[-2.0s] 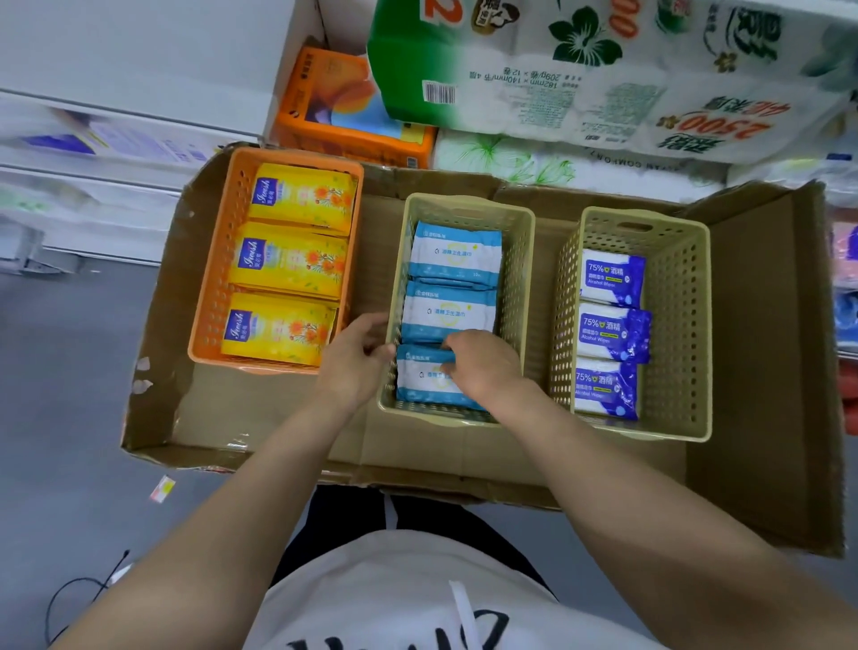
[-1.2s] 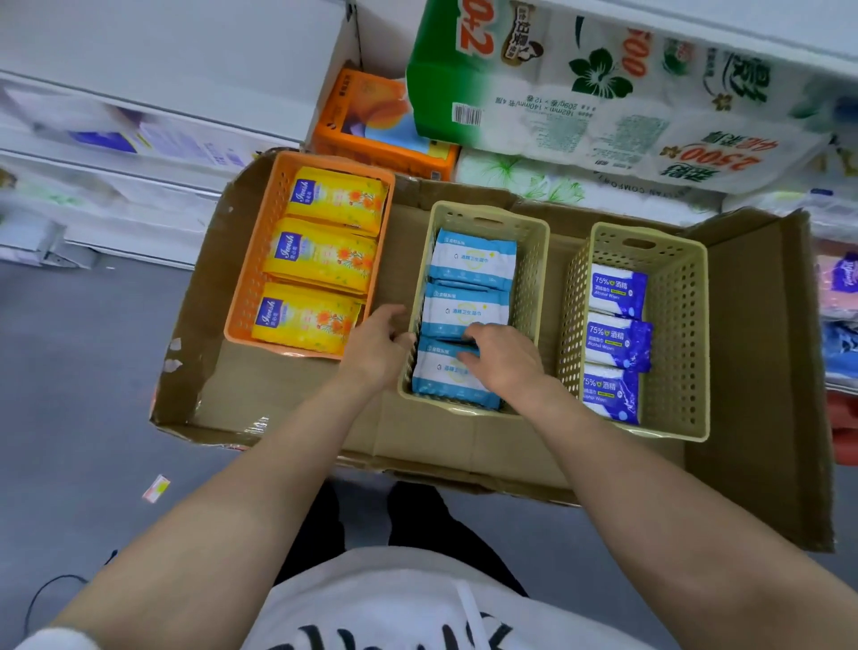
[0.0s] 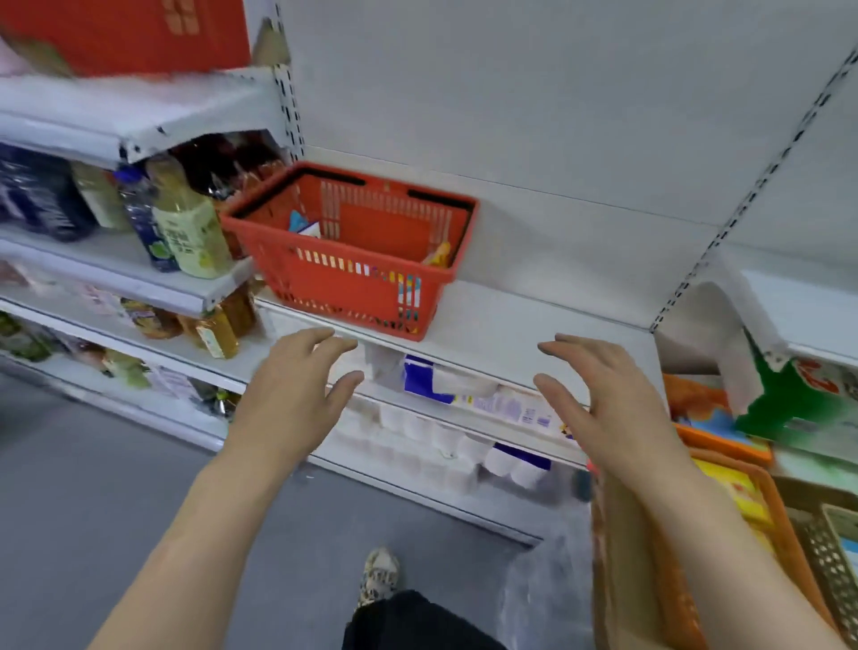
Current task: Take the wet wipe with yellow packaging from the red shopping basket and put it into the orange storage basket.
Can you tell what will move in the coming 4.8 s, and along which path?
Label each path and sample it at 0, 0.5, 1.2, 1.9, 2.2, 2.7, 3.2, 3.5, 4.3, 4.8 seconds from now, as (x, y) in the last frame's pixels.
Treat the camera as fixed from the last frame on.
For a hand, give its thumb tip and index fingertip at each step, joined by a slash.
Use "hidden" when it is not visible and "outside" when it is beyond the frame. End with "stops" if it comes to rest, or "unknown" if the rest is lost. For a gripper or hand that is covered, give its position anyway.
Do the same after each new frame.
yellow wet wipe pack: hidden (313, 217) (317, 262) (343, 206) (342, 203) (348, 182) (342, 174) (339, 168) (385, 180) (558, 420)
yellow wet wipe pack: hidden (434, 269) (434, 269) (423, 268) (418, 264) (379, 222) (386, 222) (380, 216) (451, 230) (646, 512)
left hand: (353, 378)/(349, 347) (303, 219)/(300, 204) (328, 216)/(332, 208) (351, 203)/(350, 205) (347, 203)/(345, 205) (358, 187)/(351, 186) (349, 176)/(349, 180) (351, 175)/(351, 176) (405, 191)/(414, 196) (578, 417)/(566, 401)
right hand: (542, 377)/(542, 349) (382, 204)/(391, 195) (323, 262)/(337, 257) (408, 249)/(434, 243) (410, 243)/(433, 238) (371, 196)/(369, 200) (365, 201)/(405, 204) (358, 198)/(376, 201) (423, 211)/(436, 215) (622, 505)/(649, 505)

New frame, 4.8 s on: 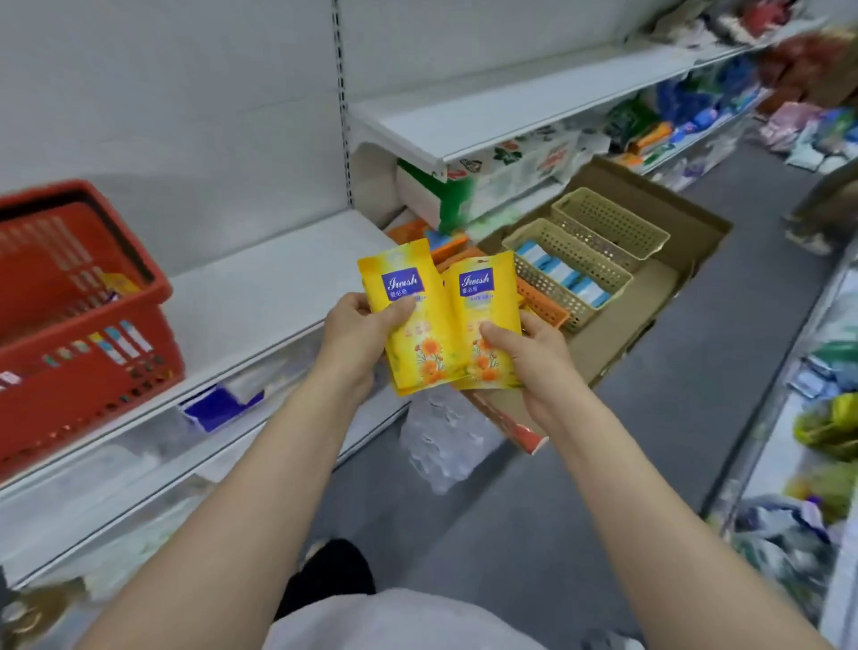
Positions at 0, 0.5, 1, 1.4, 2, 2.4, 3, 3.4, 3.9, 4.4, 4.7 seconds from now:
yellow wet wipe pack: (413, 316) (512, 276) (452, 242) (452, 291) (471, 311) (496, 274) (468, 272) (463, 274) stops
yellow wet wipe pack: (483, 320) (556, 297) (517, 276) (504, 293) (517, 333) stops
left hand: (414, 303)/(391, 301) (508, 250)/(494, 247) (451, 242)/(427, 251) (456, 297)/(441, 299) (473, 314)/(461, 319) (485, 279)/(471, 287) (473, 305)/(457, 308) (473, 306)/(455, 310) (471, 307)/(453, 310) (459, 297)/(439, 302) (374, 386)/(343, 364)
right hand: (480, 329)/(486, 315) (558, 295)/(562, 293) (531, 267)/(529, 262) (515, 277)/(500, 270) (516, 309)/(503, 307) (494, 267)/(483, 260) (464, 265)/(452, 262) (463, 272)/(450, 260) (463, 272)/(451, 260) (500, 239)/(485, 223) (494, 291)/(476, 261)

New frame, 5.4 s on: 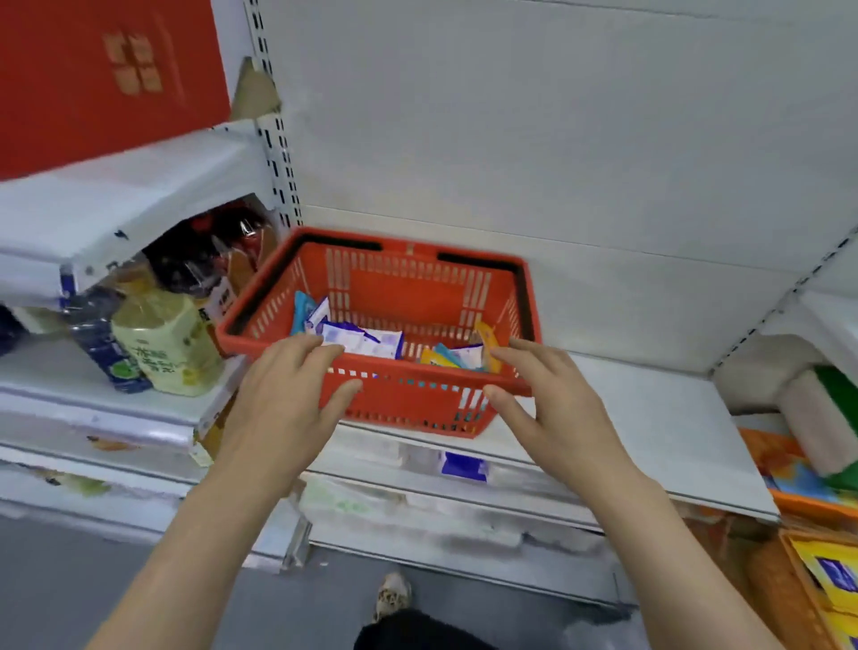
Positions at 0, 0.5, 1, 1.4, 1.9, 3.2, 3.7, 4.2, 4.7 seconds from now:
yellow wet wipe pack: (438, 358) (438, 358) (433, 359) (384, 301) (369, 293) (400, 273) (633, 484) outside outside
yellow wet wipe pack: (488, 344) (488, 344) (488, 344) (479, 354) (468, 366) (492, 301) (783, 575) outside outside
left hand: (355, 382)/(333, 361) (364, 301)/(355, 279) (381, 306)/(376, 294) (390, 291)/(386, 284) (376, 280)/(374, 277) (400, 255)/(401, 260) (635, 456)/(621, 453) outside/(843, 591) outside
right hand: (488, 389)/(492, 354) (420, 334)/(428, 318) (431, 360)/(433, 348) (419, 276)/(425, 284) (443, 365)/(460, 354) (476, 259)/(457, 257) (819, 562)/(747, 557) outside outside

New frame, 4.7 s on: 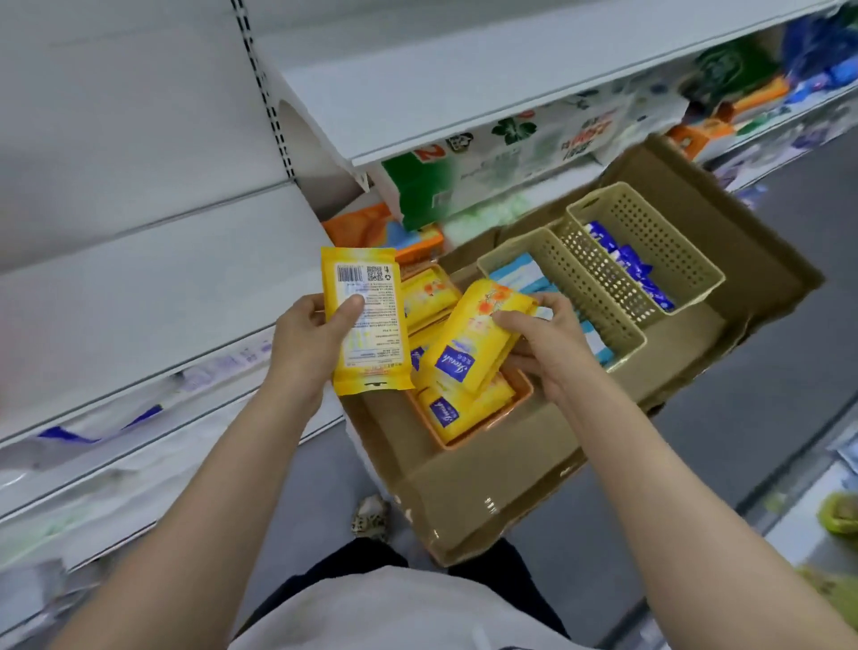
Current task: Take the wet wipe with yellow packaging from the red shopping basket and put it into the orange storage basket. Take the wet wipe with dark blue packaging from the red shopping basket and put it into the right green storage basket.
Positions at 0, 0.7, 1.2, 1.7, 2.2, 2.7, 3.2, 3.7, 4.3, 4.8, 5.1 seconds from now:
yellow wet wipe pack: (366, 320) (398, 400) (433, 380) (435, 344) (447, 367) (475, 363) (472, 395) stops
yellow wet wipe pack: (475, 339) (438, 349) (433, 343) stops
left hand: (358, 295)/(348, 299) (384, 384)/(376, 392) (424, 375)/(413, 376) (440, 323)/(409, 333) (434, 336)/(437, 343) (435, 361)/(418, 362) (421, 410)/(409, 405) (422, 408)/(406, 405) (417, 402)/(405, 405) (128, 600)/(101, 566) outside
right hand: (491, 317)/(522, 299) (465, 349)/(470, 314) (439, 324)/(431, 333) (444, 326)/(431, 338) (454, 325)/(439, 310) (486, 346)/(467, 330) (473, 383)/(458, 362) (468, 384)/(455, 355) (469, 380)/(462, 349) (350, 416)/(340, 380) (61, 559)/(42, 500)

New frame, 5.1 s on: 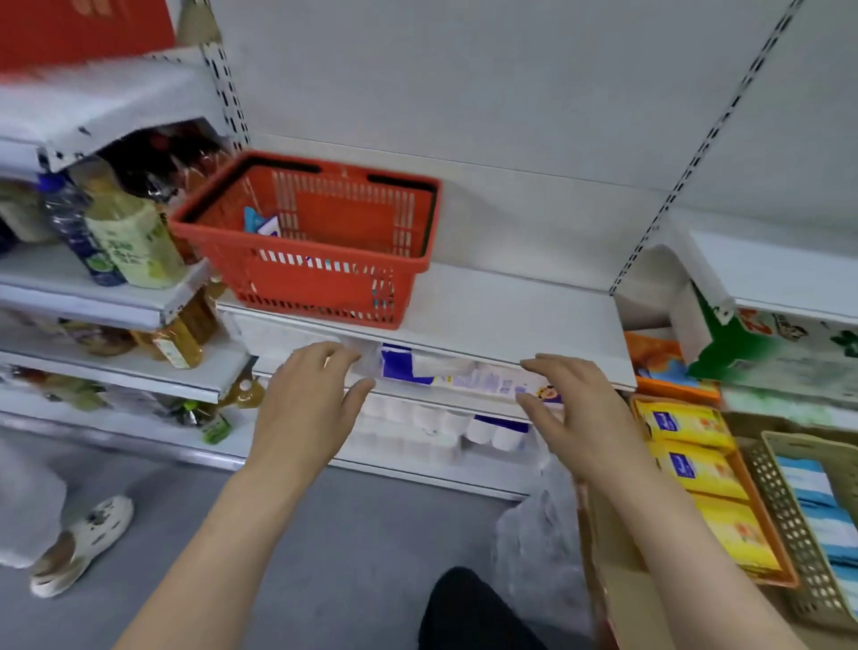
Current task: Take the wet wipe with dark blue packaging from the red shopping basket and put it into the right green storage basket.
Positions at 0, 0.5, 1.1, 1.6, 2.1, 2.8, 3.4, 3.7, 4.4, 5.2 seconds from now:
dark blue wet wipe pack: hidden hidden (328, 279) (349, 260) (360, 226) (351, 206) (485, 292) (664, 497) outside outside
dark blue wet wipe pack: hidden hidden (269, 249) (273, 266) (275, 240) (302, 173) (425, 229) (588, 389) outside outside
left hand: (361, 384)/(350, 363) (316, 212)/(306, 212) (283, 221)/(280, 214) (294, 238)/(287, 244) (295, 204)/(278, 229) (294, 170)/(291, 170) (417, 228)/(412, 221) (572, 381)/(567, 366) outside outside
right hand: (523, 398)/(524, 366) (386, 223)/(389, 205) (311, 257)/(326, 251) (335, 243)/(343, 246) (341, 213)/(348, 213) (341, 155)/(326, 176) (482, 256)/(489, 263) (644, 485)/(655, 472) outside outside

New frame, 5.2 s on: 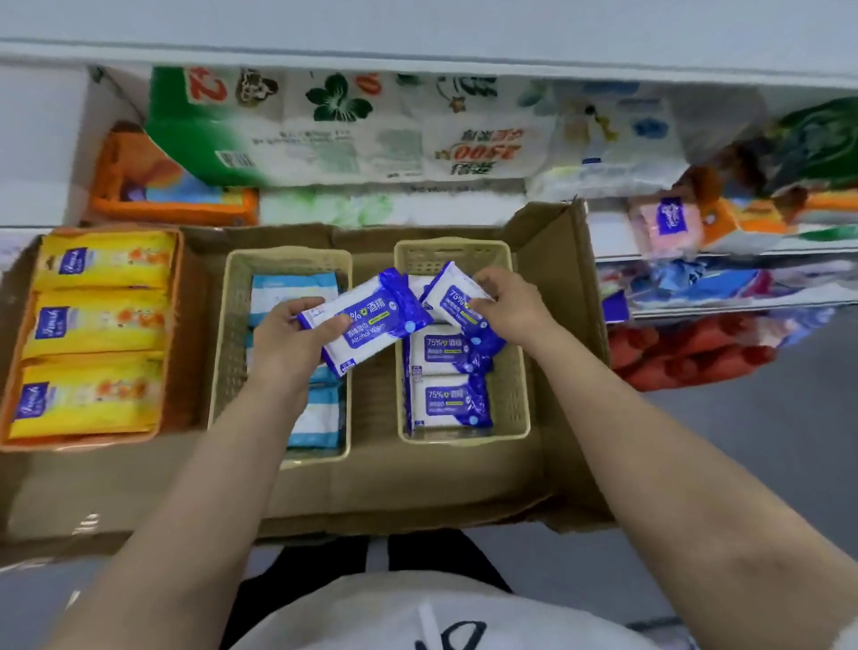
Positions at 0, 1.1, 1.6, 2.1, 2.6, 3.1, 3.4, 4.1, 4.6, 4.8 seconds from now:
dark blue wet wipe pack: (463, 307) (438, 347) (446, 346) (446, 346) (446, 346) (446, 346) (446, 346) hidden hidden hidden
dark blue wet wipe pack: (365, 320) (372, 330) (458, 291) (436, 295) (432, 298) (438, 302) (438, 302) hidden hidden hidden
left hand: (347, 316)/(325, 304) (355, 315)/(338, 314) (406, 310)/(386, 288) (405, 318)/(392, 297) (405, 319)/(395, 297) (342, 311)/(324, 293) outside outside outside outside
right hand: (474, 299)/(473, 283) (446, 339)/(450, 332) (458, 269)/(455, 263) (440, 294)/(441, 268) (438, 307)/(437, 276) (438, 287)/(440, 261) (268, 322)/(263, 271) outside outside outside

